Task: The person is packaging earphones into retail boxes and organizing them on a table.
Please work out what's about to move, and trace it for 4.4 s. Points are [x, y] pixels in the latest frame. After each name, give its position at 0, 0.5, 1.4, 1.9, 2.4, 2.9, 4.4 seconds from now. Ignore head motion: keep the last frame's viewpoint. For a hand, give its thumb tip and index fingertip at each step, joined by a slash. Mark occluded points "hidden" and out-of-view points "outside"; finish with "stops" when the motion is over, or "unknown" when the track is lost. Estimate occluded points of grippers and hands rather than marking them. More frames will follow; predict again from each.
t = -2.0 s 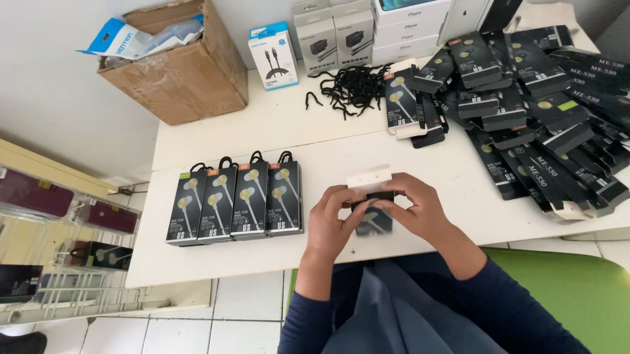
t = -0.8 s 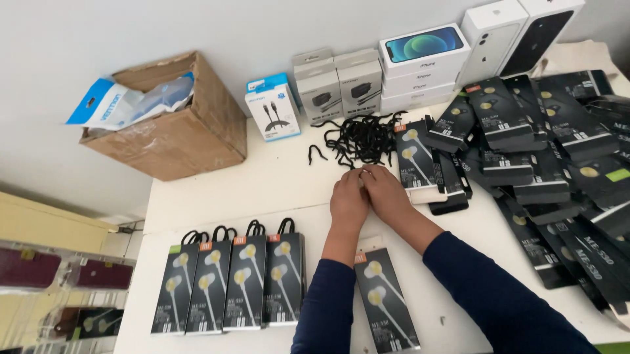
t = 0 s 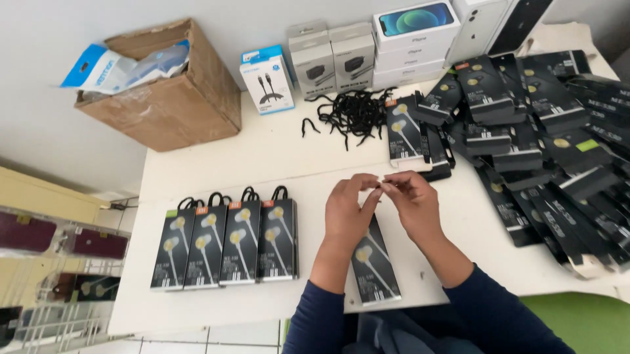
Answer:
short black handle cord: [381, 184] [425, 248] [409, 256] [389, 249] hidden hidden [383, 226]
left hand: [381, 192]/[376, 183] [379, 245]/[352, 198] [394, 276]/[372, 248] [395, 278]/[370, 251] [394, 272]/[370, 249] [396, 271]/[373, 249] [395, 275]/[355, 257]
right hand: [385, 185]/[387, 178] [427, 223]/[424, 213] [400, 241]/[400, 234] [397, 243]/[393, 232] [393, 257]/[385, 254] [396, 259]/[391, 263] [374, 230]/[378, 215]

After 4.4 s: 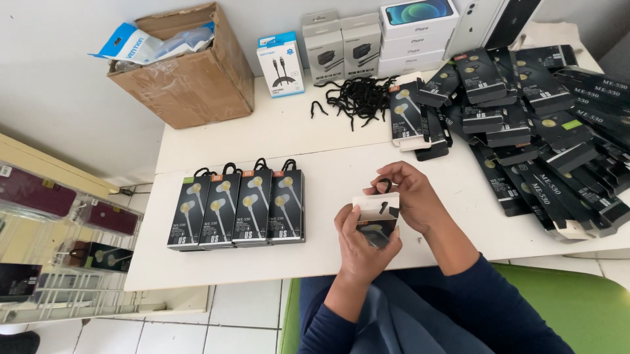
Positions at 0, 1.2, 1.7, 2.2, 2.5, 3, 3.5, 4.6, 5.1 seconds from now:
short black handle cord: [384, 184] [379, 185] [378, 186] [378, 182] [377, 181] [378, 185] [377, 196] [378, 188] [374, 192]
left hand: [393, 228]/[358, 207] [395, 225]/[359, 203] [394, 226]/[360, 203] [395, 223]/[361, 199] [398, 218]/[363, 200] [402, 219]/[358, 199] [395, 225]/[360, 203] [393, 225]/[358, 204] [398, 224]/[363, 211]
right hand: [376, 187]/[380, 174] [360, 190]/[365, 184] [369, 188]/[366, 187] [378, 214]/[378, 176] [370, 202]/[367, 203] [361, 199]/[365, 201] [392, 171]/[379, 160] [379, 182]/[373, 181] [393, 207]/[390, 195]

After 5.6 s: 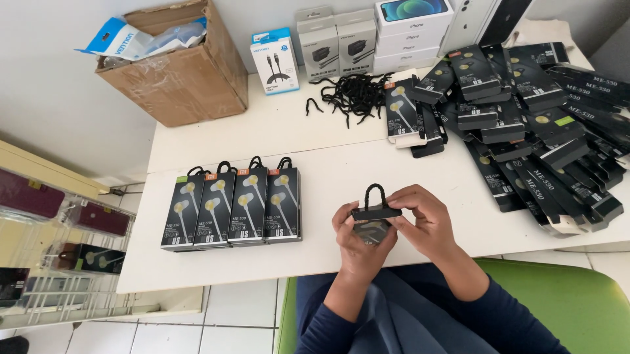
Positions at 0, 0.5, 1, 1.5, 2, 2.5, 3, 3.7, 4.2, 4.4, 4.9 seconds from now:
short black handle cord: [375, 190] [377, 193] [377, 186] [377, 188] [381, 204] [380, 206] [370, 180] [361, 180] stops
left hand: [393, 224]/[354, 220] [395, 223]/[357, 217] [372, 220]/[352, 198] [363, 217]/[363, 203] [365, 222]/[365, 212] [369, 221]/[367, 211] [392, 232]/[361, 193] [383, 224]/[362, 193] stops
right hand: [389, 214]/[391, 206] [386, 217]/[392, 208] [389, 204]/[392, 200] [387, 204]/[391, 203] [387, 218]/[392, 206] [388, 215]/[391, 206] [372, 194]/[382, 192] [371, 181]/[364, 183] [368, 184]/[361, 182] [375, 180]/[364, 178] [374, 180]/[364, 180]

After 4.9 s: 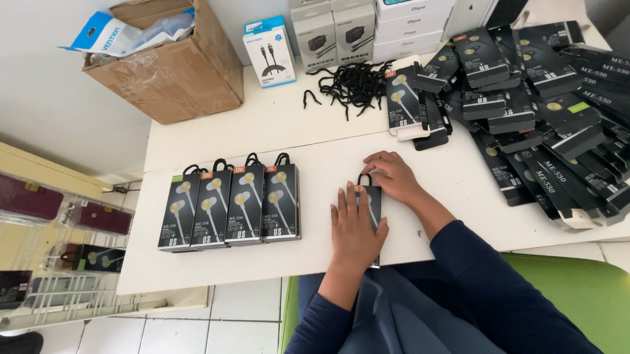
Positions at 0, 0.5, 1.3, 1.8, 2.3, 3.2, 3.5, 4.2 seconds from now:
right hand: [376, 175]/[365, 175] [374, 174]/[365, 175] [367, 170]/[362, 181] [364, 165]/[366, 176] [362, 171]/[368, 178] [373, 157]/[370, 162] [373, 156]/[373, 172] [370, 164]/[363, 175]

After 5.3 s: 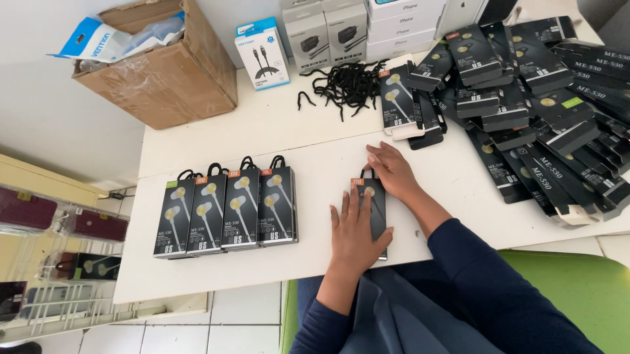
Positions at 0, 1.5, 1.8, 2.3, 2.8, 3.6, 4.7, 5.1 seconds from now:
black earphone retail box with orange logo: [371, 218] [362, 212] [363, 211] [362, 213] [361, 216] [351, 208] [356, 205] [355, 203]
short black handle cord: [367, 171] [354, 164] [354, 163] [354, 164] [353, 165] [325, 160] [348, 157] [346, 156]
left hand: [391, 230]/[367, 193] [396, 246]/[341, 196] [396, 244]/[339, 196] [396, 244]/[343, 197] [395, 244]/[349, 199] [343, 221]/[335, 196] [380, 234]/[336, 197] [380, 233]/[333, 196]
right hand: [367, 156]/[365, 168] [353, 209]/[360, 165] [350, 217]/[357, 171] [361, 173]/[367, 163] [360, 206]/[364, 169] [354, 201]/[357, 173] [351, 180]/[361, 155] [343, 202]/[353, 158]

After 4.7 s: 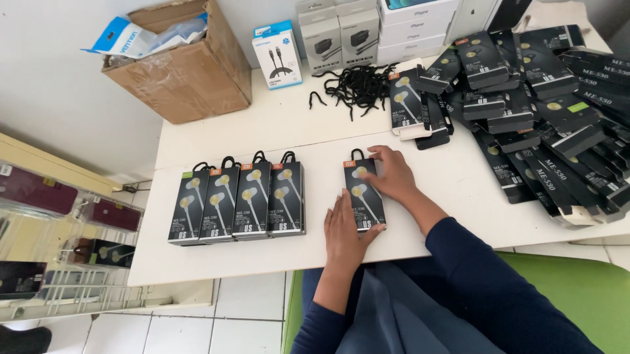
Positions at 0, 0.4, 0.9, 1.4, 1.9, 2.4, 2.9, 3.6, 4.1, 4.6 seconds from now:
black earphone retail box with orange logo: [364, 195] [364, 194] [364, 195] [365, 195] [366, 194] [364, 194] [322, 188] [284, 194] stops
short black handle cord: [357, 152] [356, 151] [358, 151] [357, 151] [358, 152] [360, 150] [319, 143] [283, 152] stops
left hand: [386, 226]/[345, 191] [386, 226]/[342, 189] [387, 225]/[344, 189] [386, 226]/[344, 189] [389, 229]/[355, 193] [389, 236]/[357, 195] [346, 226]/[321, 208] [299, 223]/[286, 217] [301, 224]/[286, 218] [306, 224]/[291, 217]
right hand: [359, 176]/[370, 152] [350, 196]/[362, 155] [361, 163]/[367, 154] [366, 205]/[365, 157] [373, 163]/[371, 151] [374, 162]/[370, 156] [334, 156]/[331, 148] [297, 162]/[292, 156] [295, 164]/[291, 157] [313, 177]/[312, 167]

